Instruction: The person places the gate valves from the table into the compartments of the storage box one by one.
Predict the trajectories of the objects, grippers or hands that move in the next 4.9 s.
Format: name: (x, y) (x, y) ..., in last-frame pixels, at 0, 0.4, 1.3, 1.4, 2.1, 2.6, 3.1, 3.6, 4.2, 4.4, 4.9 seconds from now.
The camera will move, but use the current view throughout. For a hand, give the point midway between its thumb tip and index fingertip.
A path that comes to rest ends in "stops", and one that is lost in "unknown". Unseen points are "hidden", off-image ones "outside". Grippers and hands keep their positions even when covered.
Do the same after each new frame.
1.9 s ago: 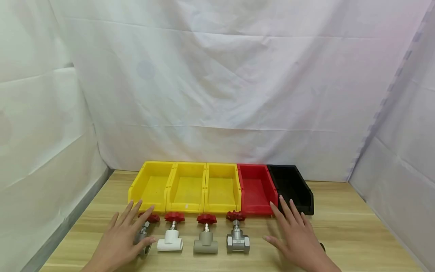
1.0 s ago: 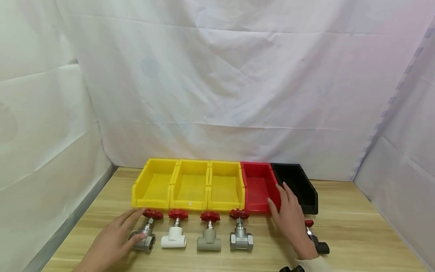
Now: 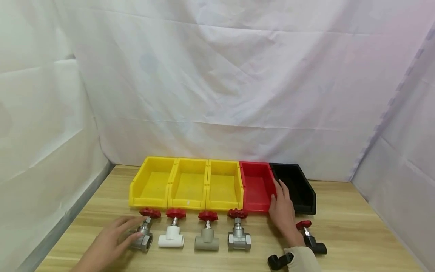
steel gate valve with red handwheel: (145, 231) (144, 231) (146, 230) (146, 230) (145, 230) (146, 230) (146, 230) (148, 228) (144, 222) (144, 220) (142, 207)
left hand: (143, 228) (146, 236) (151, 246) (150, 246) (150, 248) (150, 246) (151, 245) (153, 244) (150, 238) (148, 236) (146, 222)

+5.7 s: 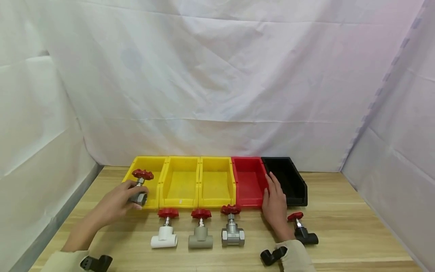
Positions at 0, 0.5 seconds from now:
steel gate valve with red handwheel: (139, 188) (145, 179)
left hand: (144, 201) (150, 191)

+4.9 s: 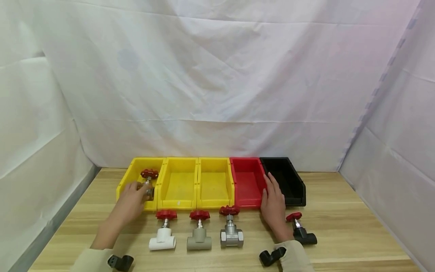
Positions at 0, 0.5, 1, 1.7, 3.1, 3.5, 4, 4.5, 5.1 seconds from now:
left hand: (147, 194) (148, 199) (144, 203) (148, 207) (172, 242) (174, 248) stops

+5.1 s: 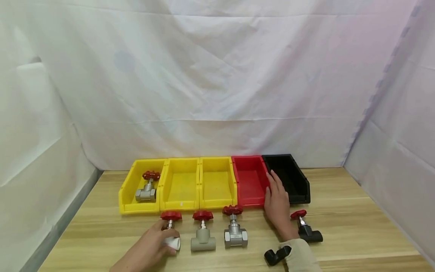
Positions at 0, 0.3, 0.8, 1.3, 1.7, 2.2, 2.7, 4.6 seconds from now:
white plastic gate valve with red handwheel: (170, 233) (171, 233) (172, 229) (173, 226) (173, 221) (173, 208) (174, 197) (181, 183)
left hand: (178, 250) (179, 250) (180, 246) (181, 241) (182, 236) (182, 221) (182, 210) (186, 191)

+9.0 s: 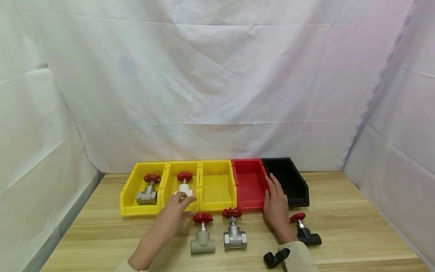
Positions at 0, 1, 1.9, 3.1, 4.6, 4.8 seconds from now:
gray plastic gate valve with red handwheel: (203, 234) (203, 234) (204, 234) (204, 234) (209, 214) (210, 207)
left hand: (195, 208) (204, 226) (211, 246) (211, 252) (213, 226) (212, 222)

